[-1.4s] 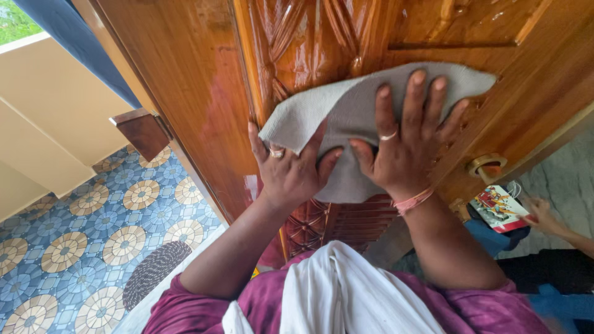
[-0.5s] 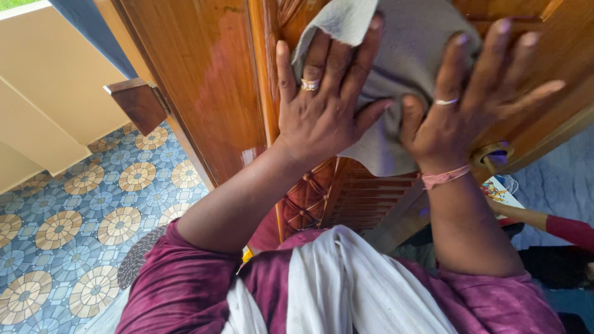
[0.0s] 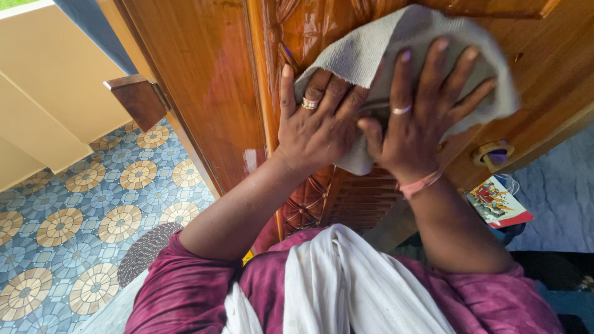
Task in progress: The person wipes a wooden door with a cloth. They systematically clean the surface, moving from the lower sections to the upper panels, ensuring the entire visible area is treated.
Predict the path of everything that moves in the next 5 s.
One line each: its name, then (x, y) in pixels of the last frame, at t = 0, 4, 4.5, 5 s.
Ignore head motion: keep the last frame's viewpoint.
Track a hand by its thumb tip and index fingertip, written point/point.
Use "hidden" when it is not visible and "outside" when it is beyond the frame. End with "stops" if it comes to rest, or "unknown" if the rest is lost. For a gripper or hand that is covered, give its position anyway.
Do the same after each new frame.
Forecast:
grey cleaning cloth: (399, 79) hidden outside (343, 155)

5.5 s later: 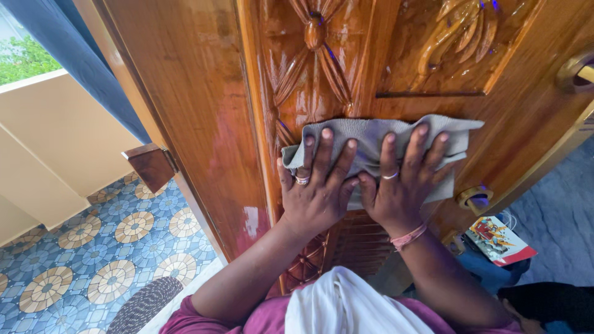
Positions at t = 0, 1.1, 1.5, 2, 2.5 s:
grey cleaning cloth: (376, 158) (401, 141) (373, 192) (322, 171) (358, 96)
left hand: (354, 179)/(349, 145) (375, 170)/(371, 131) (359, 214)/(352, 183) (322, 196)/(300, 162) (353, 124)/(331, 68)
right hand: (364, 176)/(389, 138) (390, 170)/(424, 130) (366, 203)/(380, 173) (329, 194)/(330, 156) (364, 134)/(398, 80)

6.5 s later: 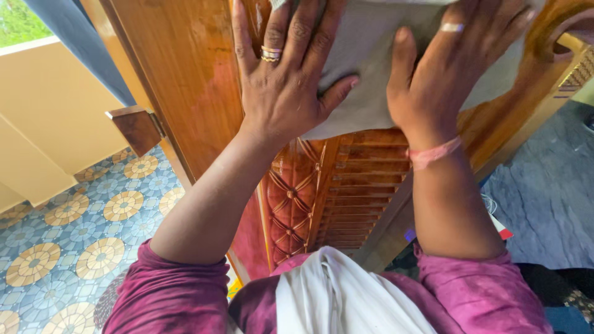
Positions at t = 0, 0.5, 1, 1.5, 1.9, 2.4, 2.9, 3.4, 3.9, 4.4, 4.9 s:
grey cleaning cloth: (385, 60) (308, 109) (269, 60) (316, 158) (322, 187) (326, 129) (299, 129) (383, 163) (364, 208) (330, 195) (433, 140)
left hand: (356, 79)/(333, 1) (280, 198)/(273, 174) (259, 238)/(257, 215) (249, 239)/(255, 218) (248, 242)/(254, 221) (250, 236)/(258, 214) (245, 244)/(251, 217) (276, 235)/(260, 205) (278, 237)/(266, 209) (277, 235)/(266, 208) (279, 243)/(266, 205)
right hand: (407, 35)/outside (257, 130)/(256, 80) (201, 44)/(237, 4) (280, 161)/(294, 125) (293, 180)/(340, 156) (303, 127)/(334, 90) (277, 131)/(283, 94) (358, 144)/(391, 120) (335, 204)/(343, 179) (304, 198)/(301, 173) (390, 132)/(437, 95)

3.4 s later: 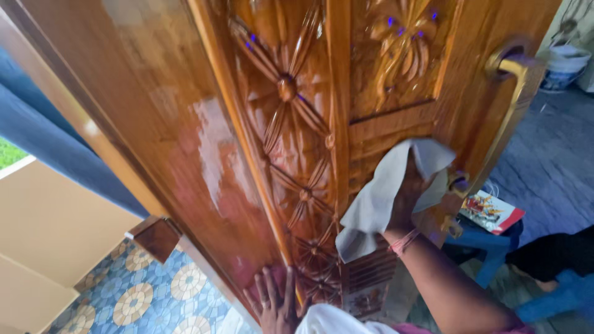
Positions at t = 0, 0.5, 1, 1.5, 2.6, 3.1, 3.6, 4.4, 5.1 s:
grey cleaning cloth: (394, 193) (390, 238) (356, 235) (434, 163) (374, 247) (397, 243) (403, 230) (359, 185) (417, 140)
left hand: (312, 288)/(289, 264) (313, 289)/(294, 265) (311, 287)/(294, 264) (315, 295)/(293, 261) (311, 293)/(288, 265) (311, 291)/(289, 265) (312, 291)/(289, 266) (310, 293)/(285, 267) (299, 288)/(283, 266)
right hand: (366, 181)/(389, 153) (362, 242)/(362, 216) (331, 245)/(324, 223) (394, 165)/(424, 125) (355, 255)/(354, 222) (383, 250)/(381, 223) (388, 219)/(403, 192) (328, 200)/(328, 157) (392, 119)/(422, 80)

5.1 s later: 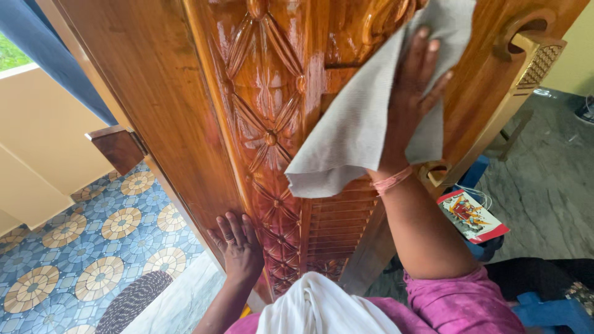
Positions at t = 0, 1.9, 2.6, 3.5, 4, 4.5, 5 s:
grey cleaning cloth: (385, 107) (222, 62) (244, 124) (365, 204) (346, 236) (415, 126) (284, 150)
right hand: (362, 77)/(404, 36) (164, 61)/outside (245, 143)/(240, 92) (351, 202)/(362, 183) (339, 232)/(345, 211) (354, 132)/(406, 90) (277, 160)/(287, 108)

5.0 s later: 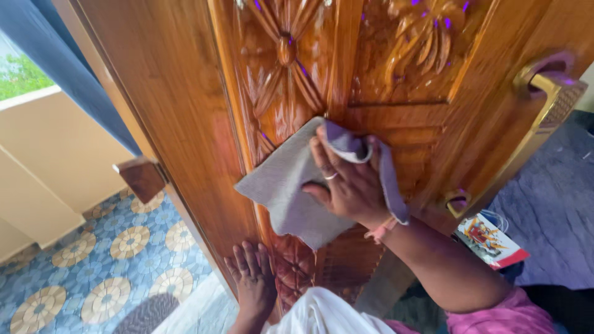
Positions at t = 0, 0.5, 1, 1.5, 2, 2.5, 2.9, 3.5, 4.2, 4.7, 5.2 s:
grey cleaning cloth: (316, 181) (408, 130) (363, 149) (340, 184) (400, 130) (394, 55) (355, 147) (351, 75) (372, 91) (361, 139) (341, 52)
left hand: (264, 273)/(259, 249) (268, 265)/(260, 247) (267, 264)/(262, 246) (267, 261)/(263, 243) (336, 267)/(325, 240) (345, 84)/(335, 13) (338, 203)/(364, 180) (344, 129)/(310, 54) (294, 102)/(315, 47) (344, 166)/(328, 129) (358, 82)/(351, 27)
right hand: (307, 190)/(321, 141) (371, 121)/(409, 95) (332, 131)/(366, 98) (320, 182)/(345, 141) (356, 145)/(366, 107) (351, 55)/outside (328, 152)/(328, 110) (309, 92)/(330, 21) (350, 110)/(379, 53) (335, 164)/(349, 111) (359, 114)/(374, 57)

